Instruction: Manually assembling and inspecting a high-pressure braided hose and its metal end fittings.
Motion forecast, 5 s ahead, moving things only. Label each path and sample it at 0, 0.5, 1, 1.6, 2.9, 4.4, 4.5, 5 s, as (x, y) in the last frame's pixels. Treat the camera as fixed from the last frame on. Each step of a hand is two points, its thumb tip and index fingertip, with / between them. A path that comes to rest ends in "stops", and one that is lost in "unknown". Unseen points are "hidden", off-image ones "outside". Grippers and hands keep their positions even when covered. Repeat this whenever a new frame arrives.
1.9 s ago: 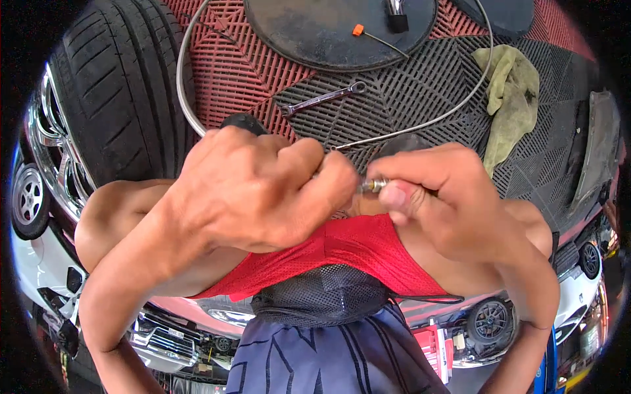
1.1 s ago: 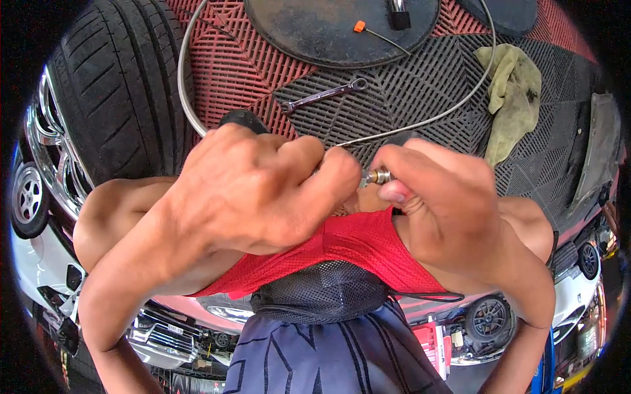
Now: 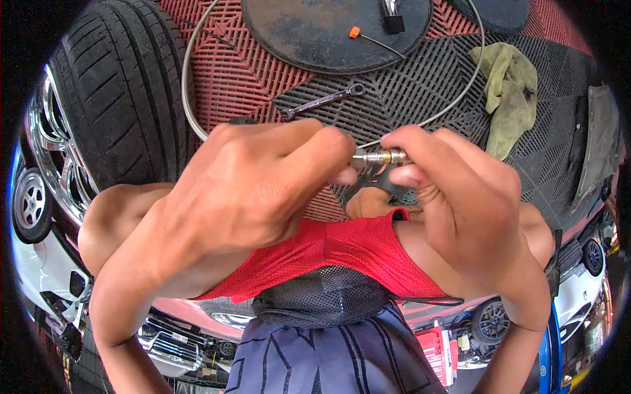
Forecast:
braided steel hose with hex nut: (185, 71) (178, 69) (181, 70) (190, 67) (186, 87) (187, 95) (188, 90) (188, 70)
brass-tipped metal end fitting: (395, 157) (395, 164) (380, 179) (377, 175) (369, 206) (366, 205) (372, 199) (376, 192)
left hand: (309, 171)/(334, 151) (301, 182)/(334, 150) (306, 182)/(308, 173) (302, 185)/(299, 180) (292, 214)/(316, 197) (312, 219)/(308, 209) (319, 215)/(310, 206) (329, 206)/(332, 185)
right hand: (411, 172)/(392, 141) (403, 170)/(383, 150) (382, 182)/(370, 180) (401, 180)/(379, 164) (364, 210)/(360, 217) (364, 213)/(363, 207) (369, 210)/(367, 202) (375, 204)/(366, 191)

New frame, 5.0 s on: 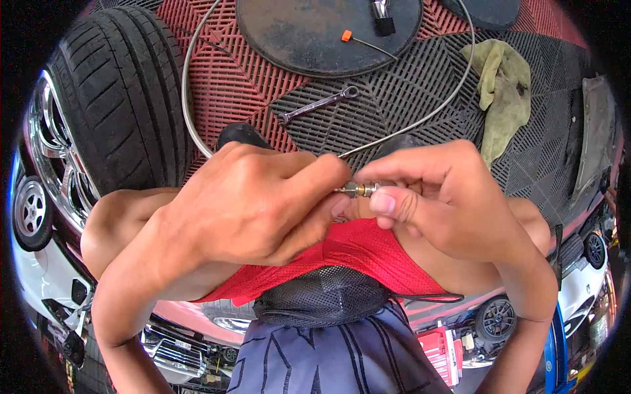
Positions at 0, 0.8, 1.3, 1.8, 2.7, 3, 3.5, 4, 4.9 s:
braided steel hose with hex nut: (185, 77) (186, 73) (185, 79) (184, 64) (190, 79) (236, 51) (269, 15) (243, 18) (215, 37)
brass-tipped metal end fitting: (369, 189) (369, 180) (377, 176) (383, 165) (367, 189) (377, 194) (394, 188) (386, 189) (367, 186)
left hand: (324, 204)/(326, 184) (329, 203)/(316, 176) (326, 194)/(321, 178) (304, 192)/(317, 150) (316, 202)/(279, 194) (329, 220)/(296, 191) (326, 225)/(299, 186) (334, 218)/(302, 187) (324, 198)/(285, 195)
right hand: (368, 200)/(359, 189) (372, 183)/(360, 178) (377, 182)/(367, 162) (386, 179)/(378, 149) (381, 192)/(373, 175) (391, 188)/(381, 168) (397, 212)/(387, 168) (393, 209)/(384, 168) (393, 193)/(390, 157)

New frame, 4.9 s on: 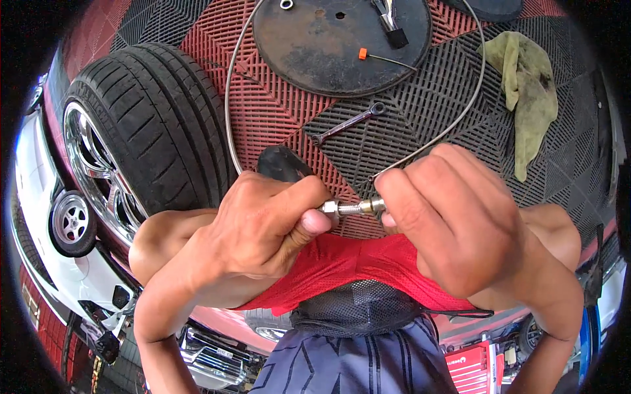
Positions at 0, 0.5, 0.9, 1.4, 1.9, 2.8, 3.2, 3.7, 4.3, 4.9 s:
braided steel hose with hex nut: (228, 87) (197, 107) (204, 105) (197, 110) (195, 112) (241, 83) (225, 87) (221, 87) (215, 90) (210, 90)
brass-tipped metal end fitting: (374, 206) (378, 190) (379, 186) (374, 209) (377, 207) (366, 184) (367, 184) (376, 180) (378, 188) (379, 182)
left hand: (334, 218)/(305, 216) (332, 198)/(304, 199) (331, 199)/(308, 202) (332, 220)/(306, 211) (337, 218)/(309, 210) (326, 215)/(317, 217) (326, 210)/(311, 216) (327, 211)/(307, 218) (329, 209)/(306, 213) (328, 210)/(308, 212)
right hand: (402, 211)/(391, 178) (399, 201)/(385, 179) (402, 192)/(384, 171) (395, 215)/(389, 203) (389, 214)/(402, 218) (381, 189)/(371, 164) (370, 203)/(369, 172) (381, 188)/(378, 159) (381, 191)/(378, 164) (378, 201)/(376, 157)

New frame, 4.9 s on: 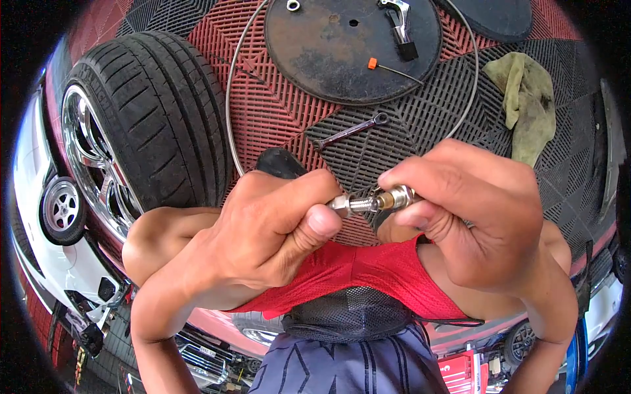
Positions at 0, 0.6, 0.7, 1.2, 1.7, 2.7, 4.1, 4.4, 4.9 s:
braided steel hose with hex nut: (230, 87) (226, 88) (226, 88) (219, 93) (206, 106) (200, 125) (200, 129) (197, 128) (203, 136)
brass-tipped metal end fitting: (397, 198) (401, 201) (401, 201) (397, 206) (389, 204) (381, 227) (380, 222) (385, 222) (382, 228)
left hand: (346, 222)/(320, 221) (350, 224)/(319, 222) (347, 230)/(328, 219) (349, 221)/(316, 218) (342, 218)/(309, 214) (349, 240)/(314, 229) (335, 230)/(320, 221) (341, 233)/(319, 222) (345, 241)/(319, 230)
right hand: (395, 216)/(396, 173) (402, 214)/(402, 172) (405, 214)/(403, 170) (418, 205)/(402, 177) (403, 209)/(396, 184) (390, 230)/(385, 223) (396, 231)/(397, 231) (403, 234)/(383, 210) (394, 234)/(390, 223)

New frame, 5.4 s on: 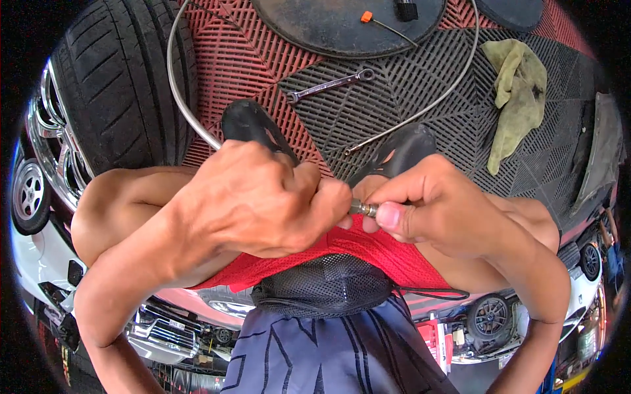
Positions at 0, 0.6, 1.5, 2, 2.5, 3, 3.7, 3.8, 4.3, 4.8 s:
braided steel hose with hex nut: (171, 69) (176, 70) (176, 74) (176, 75) (180, 74) (184, 74) (191, 89) (192, 97) (187, 91) (193, 80)
brass-tipped metal end fitting: (371, 210) (368, 208) (368, 196) (363, 194) (364, 190) (363, 196) (381, 243) (379, 257) (369, 247) (389, 246)
left hand: (319, 211)/(297, 195) (317, 211)/(299, 195) (314, 204)/(311, 187) (327, 201)/(311, 187) (335, 199)/(312, 181) (335, 205)/(313, 189) (328, 251)/(304, 234) (329, 258)/(297, 241) (327, 244)/(301, 233) (344, 246)/(329, 229)
right hand: (376, 212)/(389, 232) (374, 215)/(377, 224) (379, 210)/(387, 204) (376, 205)/(390, 208) (376, 201)/(386, 202) (374, 205)/(388, 211) (387, 248)/(363, 233) (385, 257)/(363, 245) (378, 246)/(359, 240) (370, 210)/(386, 247)

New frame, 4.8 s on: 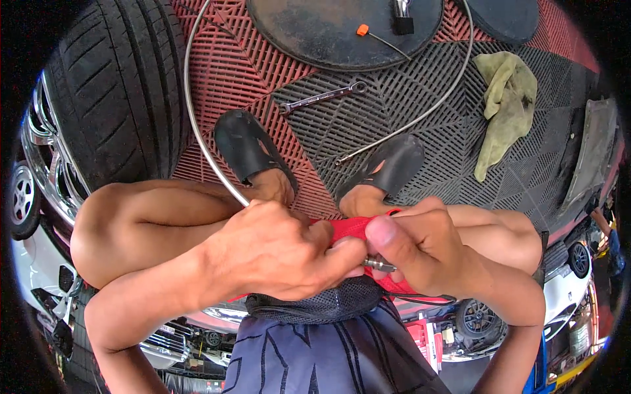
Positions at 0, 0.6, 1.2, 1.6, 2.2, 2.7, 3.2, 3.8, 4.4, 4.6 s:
braided steel hose with hex nut: (188, 98) (191, 99) (185, 89) (182, 92) (196, 78) (199, 73) (201, 78) (189, 81) outside outside
brass-tipped metal end fitting: (382, 264) (392, 267) (395, 265) (400, 269) (416, 275) (415, 271) (417, 273) (370, 208) (398, 169) (416, 176)
left hand: (339, 262)/(325, 247) (353, 268)/(343, 247) (354, 271)/(367, 247) (356, 270)/(353, 249) (359, 267)/(364, 246) (358, 268)/(361, 245) (351, 270)/(344, 255) (336, 271)/(336, 249) (358, 252)/(365, 213) (350, 237)/(379, 180)
right hand: (365, 234)/(378, 263) (386, 183)/(342, 206) (421, 186)/(352, 210) (431, 161)/(346, 226) (457, 139)/(348, 238) (438, 137)/(346, 227) (449, 131)/(355, 234) (404, 139)/(331, 199) (411, 191)/(380, 109) (441, 203)/(391, 114)

